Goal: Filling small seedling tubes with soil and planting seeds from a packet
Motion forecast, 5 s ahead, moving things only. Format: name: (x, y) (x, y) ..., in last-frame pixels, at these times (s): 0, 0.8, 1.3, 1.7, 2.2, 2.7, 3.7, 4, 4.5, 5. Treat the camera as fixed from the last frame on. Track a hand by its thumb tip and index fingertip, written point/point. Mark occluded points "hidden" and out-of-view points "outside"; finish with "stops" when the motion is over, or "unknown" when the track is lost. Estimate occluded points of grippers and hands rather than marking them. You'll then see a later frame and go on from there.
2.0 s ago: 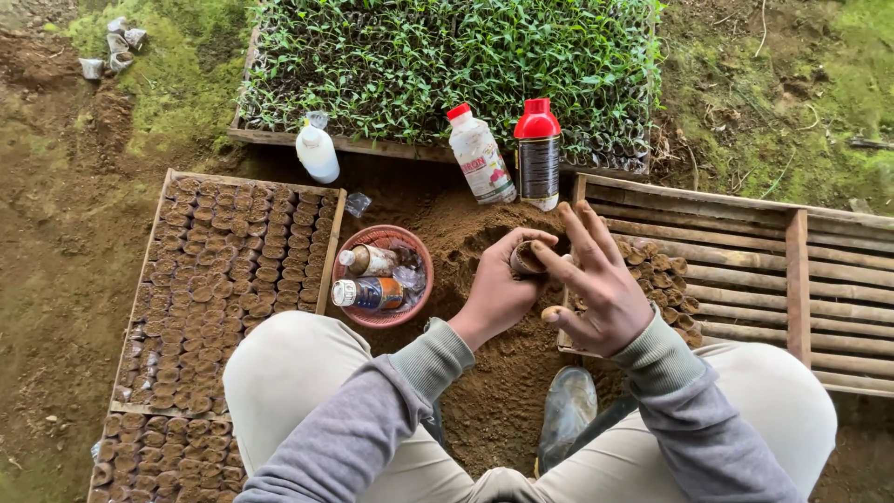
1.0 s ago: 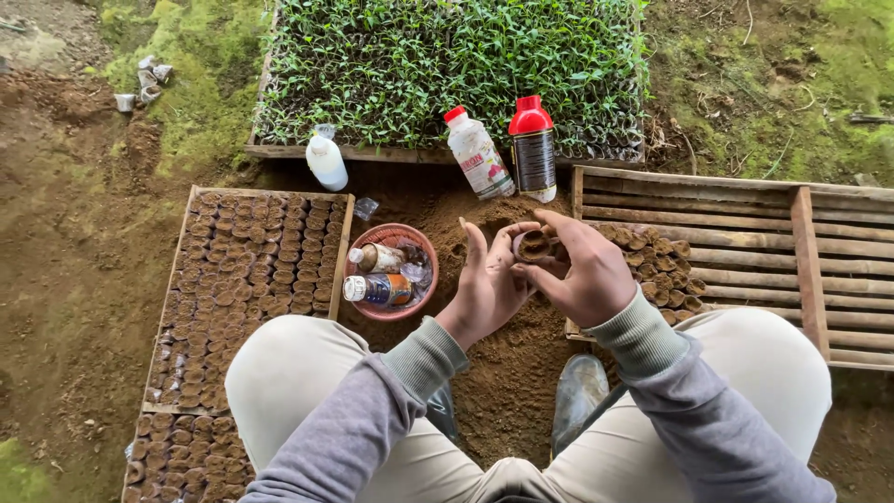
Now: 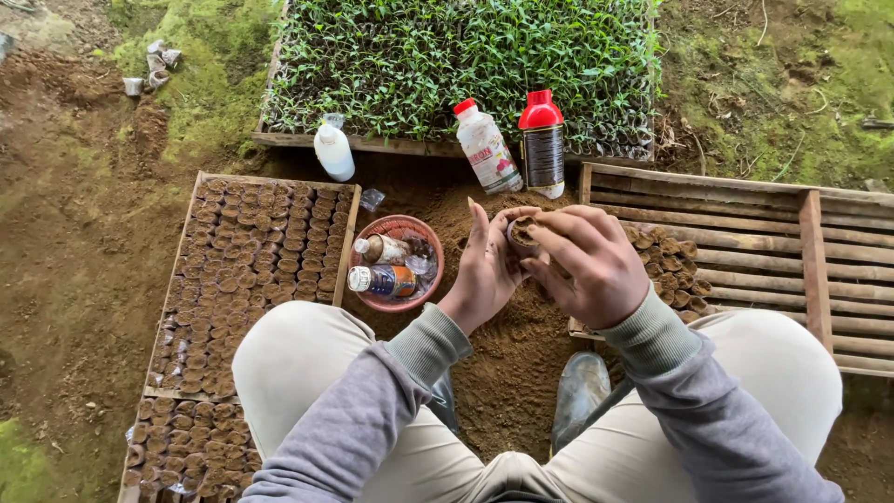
soil-filled plastic seedling tube: (525, 235) (528, 235) (528, 248) (517, 261) (521, 251) (550, 239) (799, 243) (845, 243) (739, 269) (697, 282)
left hand: (469, 206)/(536, 211) (473, 208)/(546, 215) (488, 208)/(552, 235) (492, 206)/(544, 253) (452, 220)/(524, 231) (467, 217)/(545, 203) (636, 273)/(621, 205) (653, 301)/(646, 230) (683, 363)/(686, 293) (658, 327)/(670, 311)
right hand: (527, 263)/(527, 230) (516, 266)/(516, 248) (520, 275)/(524, 264) (510, 287)/(514, 272) (513, 266)/(531, 216) (526, 256)/(543, 214) (773, 260)/(777, 225) (822, 261)/(825, 230) (728, 270)/(736, 262) (695, 282)/(697, 277)

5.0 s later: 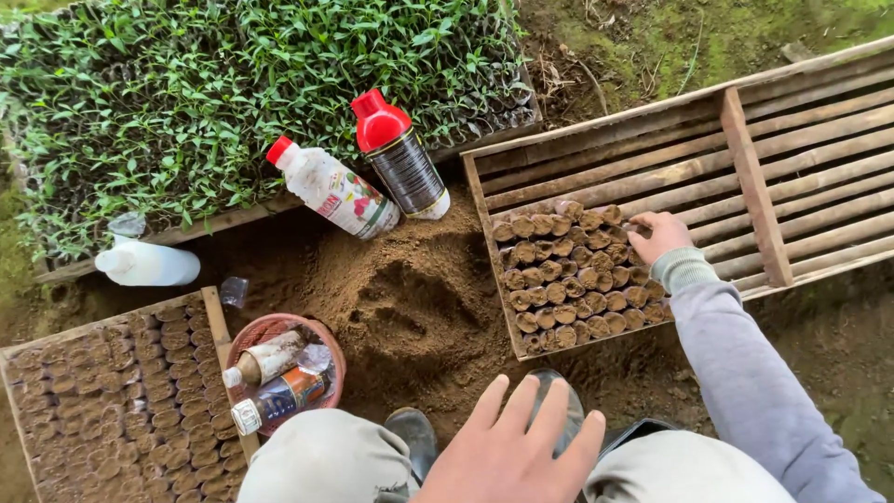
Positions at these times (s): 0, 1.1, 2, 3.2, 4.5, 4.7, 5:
left hand: (582, 457)/(593, 414) (447, 480)/(406, 374) (332, 403)/(322, 356) (301, 406)/(277, 341) (395, 401)/(378, 341) (400, 405)/(377, 340) (397, 412)/(373, 346)
right hand: (630, 233)/(631, 223) (537, 214)/(533, 164) (424, 331)/(426, 323) (345, 353)/(339, 346) (488, 342)/(450, 337) stops

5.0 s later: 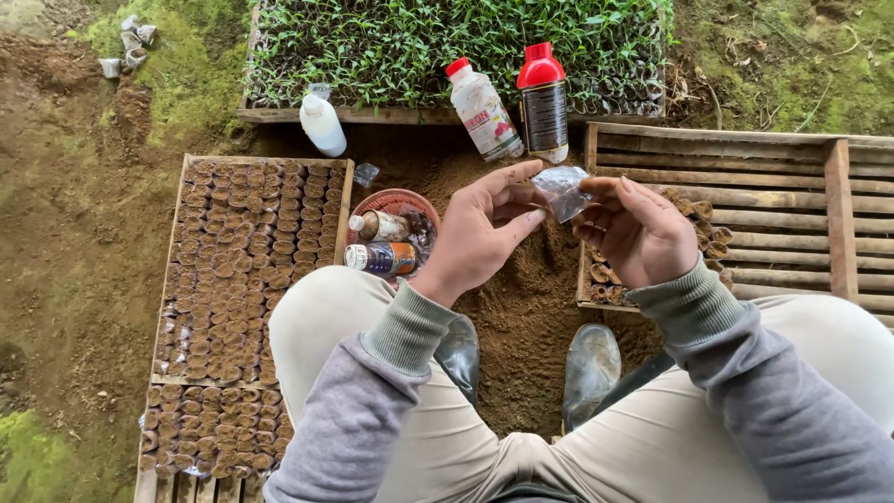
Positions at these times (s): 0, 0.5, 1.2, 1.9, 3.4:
empty clear plastic seedling sleeve: (562, 193) (553, 198) (540, 209) (551, 234) (574, 196)
left hand: (540, 215)/(539, 163) (544, 211)/(536, 159) (542, 227)/(539, 170) (541, 241)/(547, 184) (550, 245)/(566, 220)
right hand: (625, 185)/(587, 181) (615, 194)/(578, 189) (545, 227)/(562, 195) (560, 213)/(552, 194) (598, 191)/(603, 173)

